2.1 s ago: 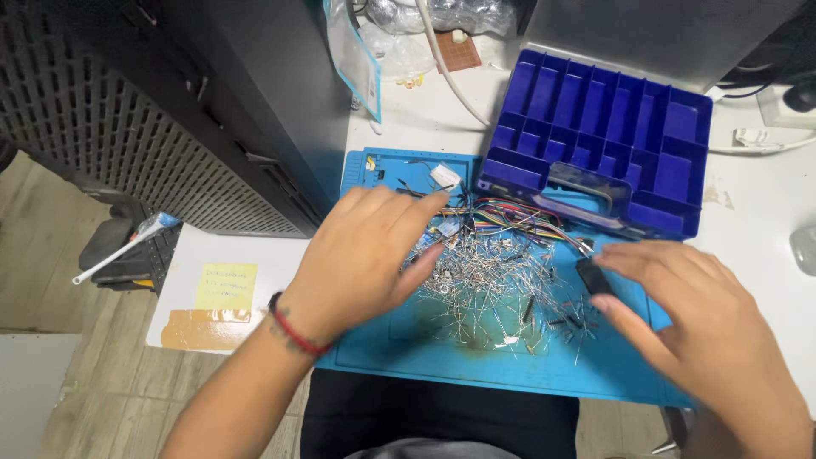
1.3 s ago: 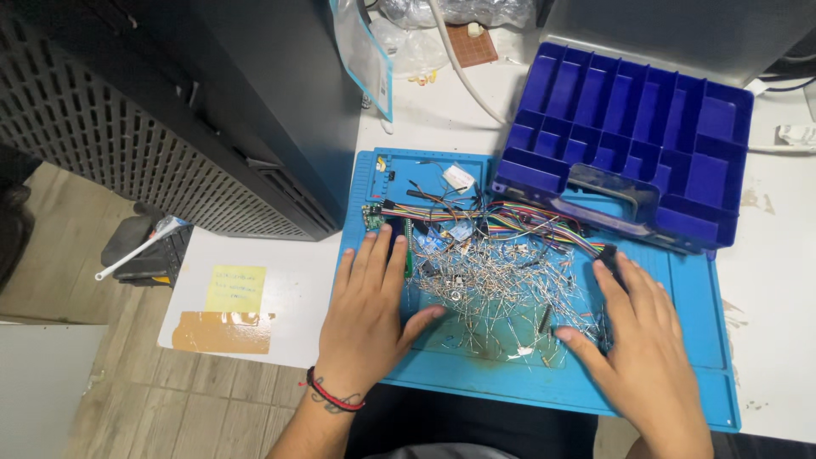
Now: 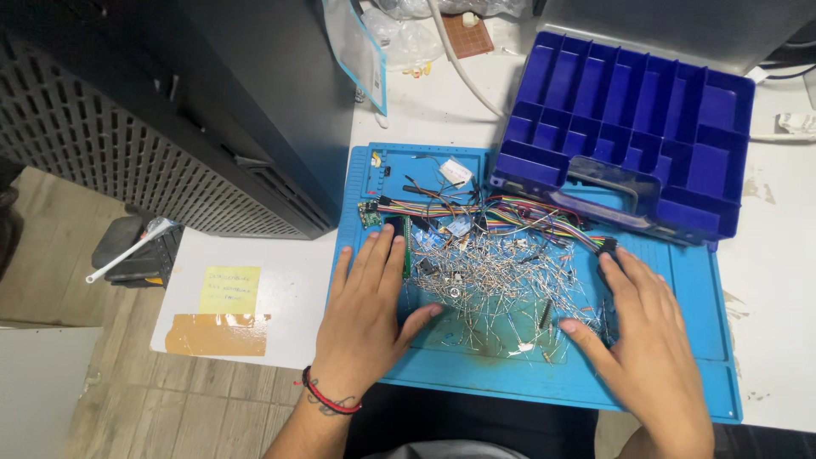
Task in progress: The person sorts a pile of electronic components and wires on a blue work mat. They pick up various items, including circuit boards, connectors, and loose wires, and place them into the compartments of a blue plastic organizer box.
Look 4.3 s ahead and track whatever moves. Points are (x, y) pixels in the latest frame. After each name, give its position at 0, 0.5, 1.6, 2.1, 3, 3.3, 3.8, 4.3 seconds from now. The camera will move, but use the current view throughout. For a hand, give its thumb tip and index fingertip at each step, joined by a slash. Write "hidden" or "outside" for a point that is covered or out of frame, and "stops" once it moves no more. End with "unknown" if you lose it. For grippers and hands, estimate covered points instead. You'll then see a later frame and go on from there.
left hand: (441, 309)/(403, 243) (440, 307)/(414, 245) (436, 304)/(410, 253) (435, 304)/(404, 248) (302, 369)/(346, 243) (277, 303)/(369, 231) (468, 352)/(411, 240) (423, 429)/(457, 266)
right hand: (566, 327)/(605, 258) (565, 327)/(601, 259) (565, 325)/(598, 260) (566, 326)/(601, 260) (651, 372)/(707, 273) (765, 335)/(639, 253) (576, 331)/(655, 239) outside/(583, 281)

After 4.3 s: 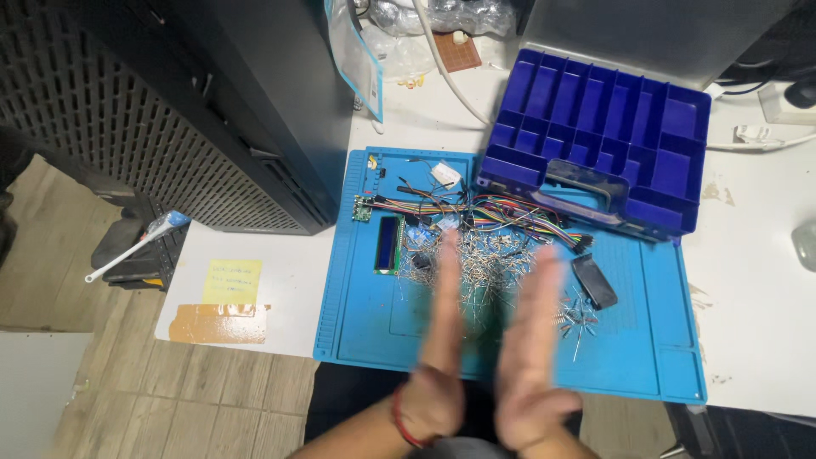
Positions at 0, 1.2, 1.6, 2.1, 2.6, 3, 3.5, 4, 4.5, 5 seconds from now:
green LCD circuit board: (388, 244) (388, 244) (388, 244) (388, 244) (388, 244) (388, 244) (399, 232) (409, 222) (418, 213) (455, 171)
left hand: (413, 380)/(445, 251) (467, 27)/(464, 19) (456, 32)/(454, 16) (429, 144)/(432, 126) (427, 185)/(441, 171) (423, 184)/(439, 171) (405, 210)/(398, 202) (391, 232)/(393, 220) (411, 239)/(398, 218) (438, 189)/(460, 139)
right hand: (575, 408)/(555, 266) (673, 349)/(627, 345) (671, 349)/(628, 346) (571, 332)/(570, 307) (515, 232)/(512, 227) (503, 269)/(495, 252) (511, 262)/(503, 248) stops

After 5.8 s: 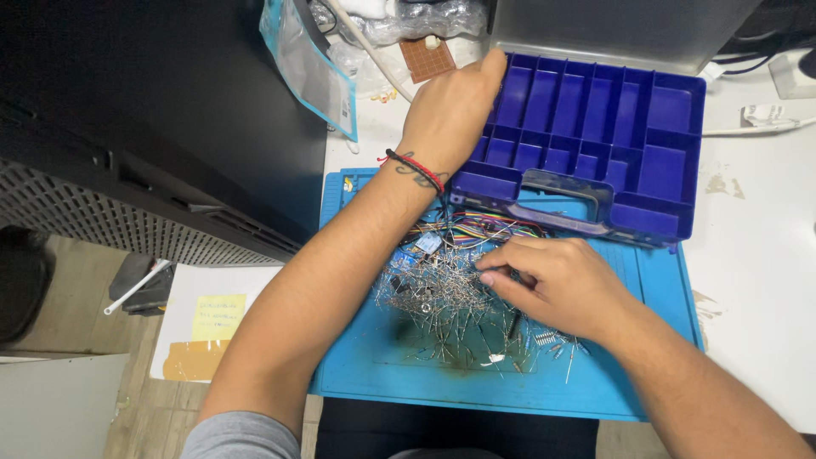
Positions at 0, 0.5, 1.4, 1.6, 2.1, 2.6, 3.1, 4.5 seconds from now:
green LCD circuit board: (465, 116) (497, 71) (476, 90) stops
small white rectangular component: (417, 191) (417, 191) (417, 191) (417, 191) (425, 193) (422, 181) (493, 187) (477, 178)
left hand: (466, 98)/(489, 77) (463, 118)/(485, 106) (372, 209)/(387, 201) (375, 196)/(381, 187) (404, 200)/(410, 207) (408, 185)/(405, 188) (475, 182)/(469, 198) (457, 268)/(458, 228)
right hand: (486, 278)/(481, 269) (486, 275)/(480, 268) (525, 226)/(527, 217) (531, 222)/(538, 224) (534, 218)/(535, 213) (531, 218)/(536, 220) (529, 220)/(536, 216) (536, 224)/(534, 209)

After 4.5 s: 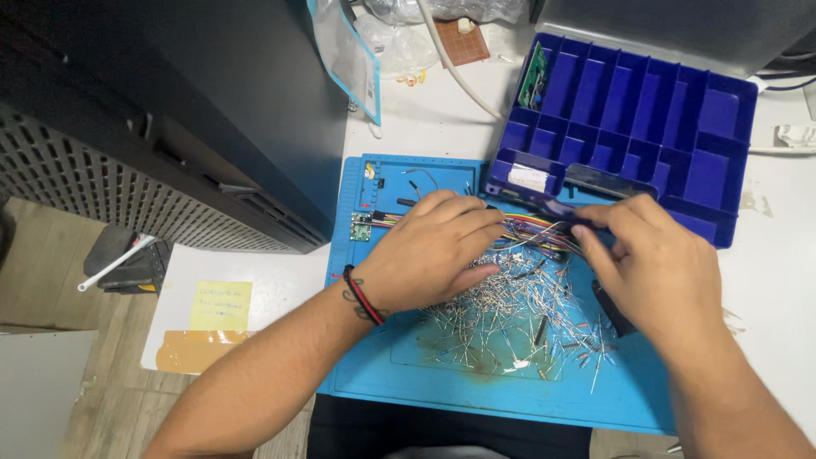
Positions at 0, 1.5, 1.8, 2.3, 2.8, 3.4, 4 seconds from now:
yellow, green and purple jumper wire strip: (529, 235) (541, 249) (519, 253) (531, 267) (539, 270) (722, 110) (675, 127)
left hand: (499, 272)/(503, 229) (520, 278)/(513, 227) (500, 242)/(502, 232) (512, 275)/(520, 255) (514, 273)/(528, 264) (491, 247)/(487, 228) (474, 225)/(469, 219)
right hand: (580, 230)/(578, 214) (562, 258)/(570, 259) (541, 271)/(537, 270) (522, 280)/(527, 254) (517, 278)/(521, 254) (713, 127)/(728, 122) (720, 114)/(711, 89)

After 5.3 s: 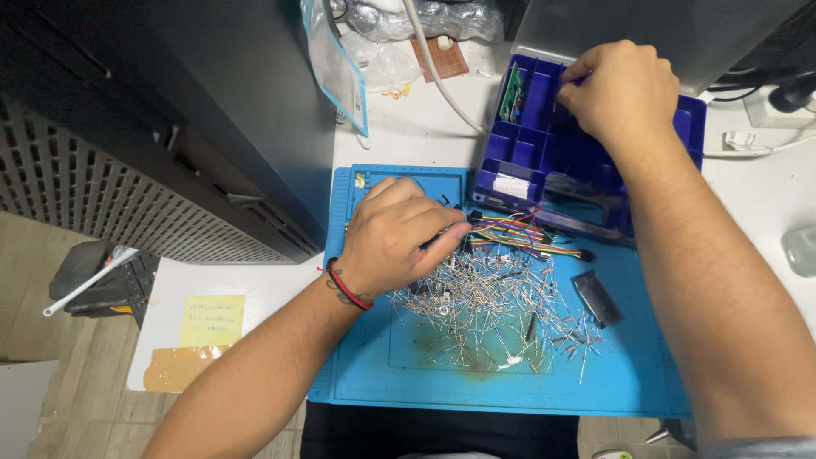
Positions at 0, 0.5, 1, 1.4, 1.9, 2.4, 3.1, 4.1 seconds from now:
small blue module: hidden hidden hidden (451, 241) (496, 253) (561, 178) (551, 166) (553, 164)
left hand: (467, 226)/(458, 225) (463, 221)/(457, 223) (440, 226)/(443, 221) (448, 250)/(431, 243) (487, 252)/(478, 251) (485, 237)/(479, 225) (437, 251)/(407, 253) (418, 267)/(422, 252)
right hand: (564, 92)/(566, 79) (567, 111)/(560, 89) (554, 154)/(558, 125) (524, 224)/(517, 221) (498, 252)/(493, 248) (564, 165)/(575, 173) (567, 174)/(562, 170) (527, 222)/(520, 220)

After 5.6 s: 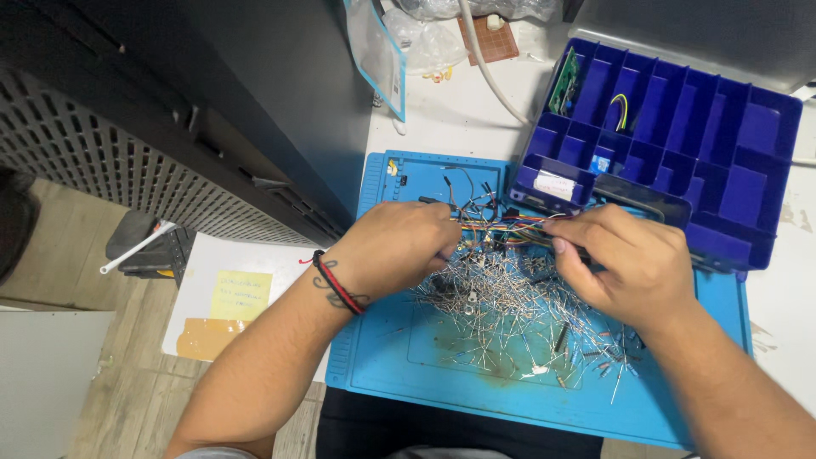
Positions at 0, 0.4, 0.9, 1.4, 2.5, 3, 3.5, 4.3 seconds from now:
small blue module: hidden (502, 248) (534, 227) (606, 158) stops
left hand: (429, 253)/(431, 258) (491, 258)/(496, 240) (518, 246)/(524, 192) (484, 209)/(486, 179) (452, 253)/(431, 257) (432, 251)/(428, 266) (422, 259)/(429, 270) (447, 233)/(438, 232)
right hand: (560, 233)/(550, 230) (528, 266)/(522, 254) (540, 234)/(543, 215) (603, 175)/(616, 148) (541, 234)/(539, 229) (542, 235)/(540, 232) (540, 237)/(540, 236) (536, 238)/(535, 227)

